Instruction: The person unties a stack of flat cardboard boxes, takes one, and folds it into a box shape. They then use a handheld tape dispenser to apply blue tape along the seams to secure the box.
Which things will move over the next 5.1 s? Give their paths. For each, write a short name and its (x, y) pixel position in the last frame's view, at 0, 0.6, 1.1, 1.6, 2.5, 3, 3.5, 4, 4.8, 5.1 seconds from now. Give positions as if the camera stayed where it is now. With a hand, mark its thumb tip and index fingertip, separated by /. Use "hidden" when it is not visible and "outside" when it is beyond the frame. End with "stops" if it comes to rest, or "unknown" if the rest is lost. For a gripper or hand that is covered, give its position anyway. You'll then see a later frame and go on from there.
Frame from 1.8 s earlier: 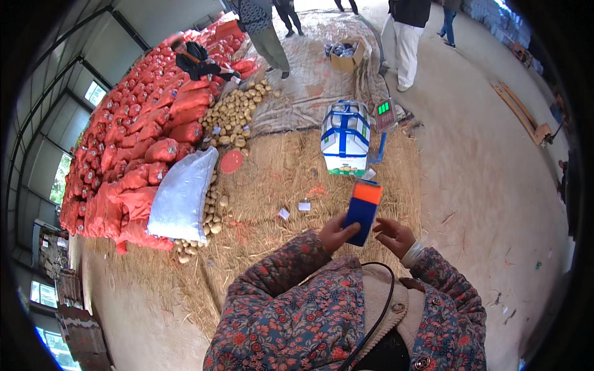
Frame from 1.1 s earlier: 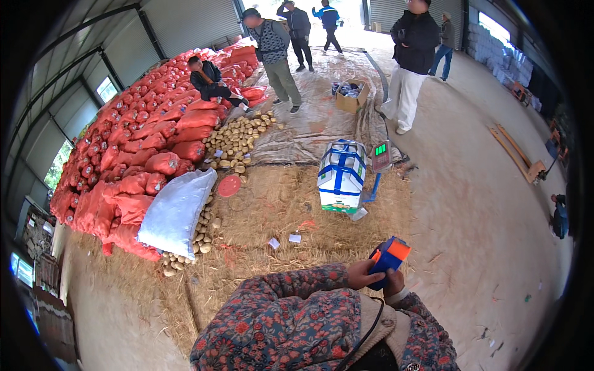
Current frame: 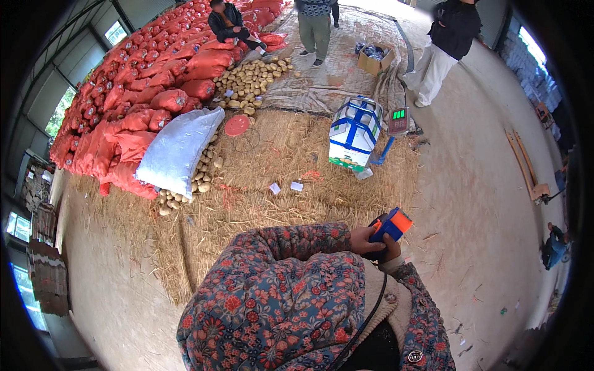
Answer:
blue and orange tape dispenser: (389, 232) (389, 232) (388, 231) (387, 230) (389, 229) (382, 228) (388, 230) (381, 223) (368, 208) (362, 204)
left hand: (381, 248)/(377, 238) (381, 246)/(380, 236) (380, 245)/(380, 237) (382, 245)/(379, 239) (378, 243)/(378, 235) (377, 241)/(380, 237) (382, 243)/(384, 239) (374, 235)/(377, 232) (363, 222)/(363, 217) (357, 218)/(357, 214)

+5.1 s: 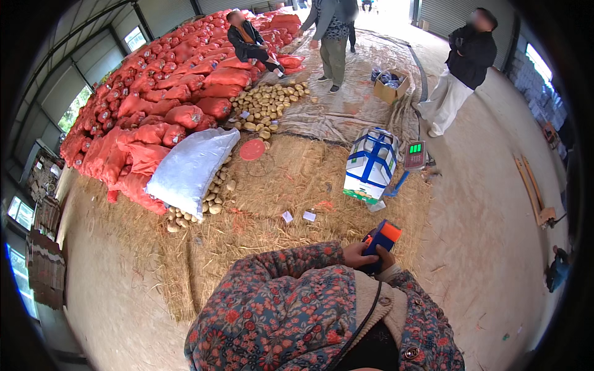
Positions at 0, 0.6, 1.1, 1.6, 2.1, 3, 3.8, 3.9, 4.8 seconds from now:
left hand: (377, 260)/(375, 255) (376, 261)/(378, 255) (378, 262)/(376, 258) (377, 262)/(376, 258) (379, 262)/(381, 257) (373, 258)/(374, 253) (357, 225)/(351, 218) (344, 210)/(338, 203) (281, 137)/(276, 137)
right hand: (378, 245)/(369, 243) (381, 247)/(371, 244) (382, 248)/(371, 247) (383, 249)/(372, 246) (381, 248)/(372, 246) (375, 244)/(365, 241) (384, 237)/(377, 234) stops

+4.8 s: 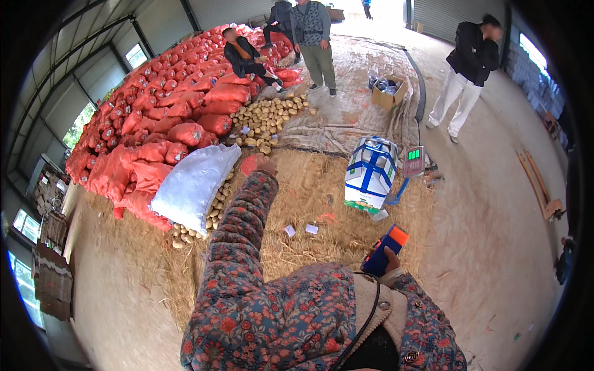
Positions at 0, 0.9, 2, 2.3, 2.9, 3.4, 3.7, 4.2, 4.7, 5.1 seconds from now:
blue and orange tape dispenser: (384, 250) (382, 247) (383, 251) (381, 250) (389, 244) hidden hidden hidden (411, 280) (442, 317)
left hand: (275, 154)/(272, 154) (312, 153)/(299, 139) (307, 151)/(299, 143) (289, 164)/(312, 169) (232, 370)/outside outside outside outside (411, 260)/(410, 251) (439, 323)/(442, 318)
right hand: (385, 248)/(377, 248) (381, 245)/(376, 243) (383, 248)/(376, 248) (381, 249)/(376, 247) (381, 250)/(375, 249) (382, 252)/(376, 251) (384, 252)/(378, 250) (385, 255)/(377, 253) (410, 278)/(406, 273) (443, 316)/(436, 311)

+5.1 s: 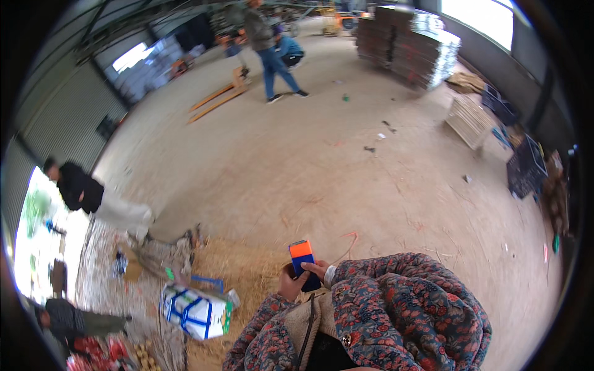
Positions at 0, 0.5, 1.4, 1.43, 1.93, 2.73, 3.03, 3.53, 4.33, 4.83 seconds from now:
blue and orange tape dispenser: (303, 263) (378, 192) (438, 118) (439, 114) (437, 94) (445, 73) (441, 56) (437, 42) (440, 40) (437, 33)
left hand: (307, 272)/(304, 266) (380, 205)/(379, 200) (436, 121)/(436, 127) (437, 117)/(437, 122) (416, 91)/(418, 94) (420, 64)/(421, 66) (413, 58)/(413, 60) (404, 48)/(404, 49) (404, 35)/(403, 35) (389, 25)/(386, 24)
right hand: (302, 263)/(300, 267) (377, 203)/(373, 207) (437, 122)/(434, 125) (438, 117)/(436, 121) (439, 94)/(437, 99) (445, 74)/(445, 77) (442, 59)/(442, 59) (439, 46)/(442, 46) (439, 41)/(442, 39) (414, 20)/(415, 16)

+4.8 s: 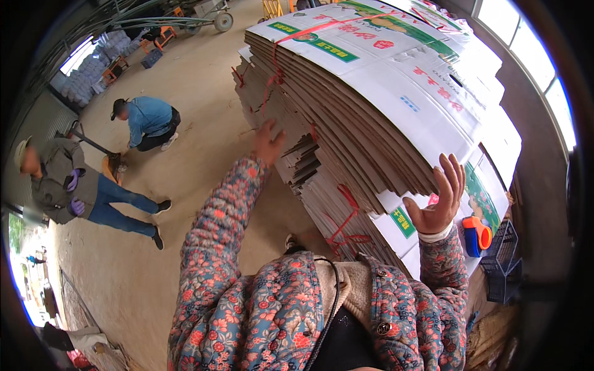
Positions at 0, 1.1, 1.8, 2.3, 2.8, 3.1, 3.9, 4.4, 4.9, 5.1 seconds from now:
bundle of flat white cardboard boxes: (376, 88) (352, 77) (352, 153) (384, 135) (390, 123) (366, 146) (371, 142) (394, 149) (403, 154) (396, 149)
red plastic string: (278, 54) (287, 65) (314, 180) (361, 182) (361, 183) (355, 186) (357, 182) (359, 177) (359, 196) (361, 184)
left hand: (283, 132)/(272, 119) (265, 72)/(268, 84) (289, 244)/(281, 240) (317, 260)/(312, 251) (310, 228)/(309, 222) (306, 235)/(302, 230) (304, 244)/(302, 241) (348, 173)/(361, 138) (346, 161)/(367, 120) (349, 163)/(368, 120)
right hand: (410, 193)/(439, 166) (461, 162)/(467, 156) (323, 213)/(339, 200) (341, 200)/(348, 211) (329, 233)/(333, 248) (341, 241)/(346, 241) (338, 208)/(348, 195) (373, 193)/(364, 191) (386, 279)/(375, 275) (433, 278)/(427, 267)

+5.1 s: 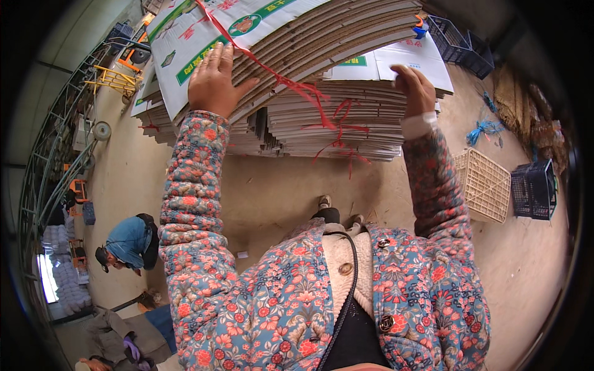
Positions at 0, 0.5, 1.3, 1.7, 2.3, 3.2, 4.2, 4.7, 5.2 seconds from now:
bundle of flat white cardboard boxes: (269, 37) (242, 38) outside stops
red plastic string: (277, 78) (277, 26) (259, 81) (281, 74) (320, 56) (304, 77) (302, 37) (353, 84) hidden
left hand: (255, 78)/(231, 44) (257, 78)/(237, 45) (286, 108)/(278, 87) (294, 110)/(290, 93) (283, 124)/(284, 118) (279, 132)/(283, 136) (275, 101)/(270, 102) (285, 122)/(280, 123) (353, 155)/(343, 150)
right hand: (397, 70)/(385, 70) (294, 27)/(291, 34) (270, 96)/(264, 111) (284, 81)/(280, 97) (333, 64)/(322, 76) (309, 83)/(302, 101) (321, 56)/(313, 82) (422, 150)/(409, 157) (397, 214)/(390, 212)

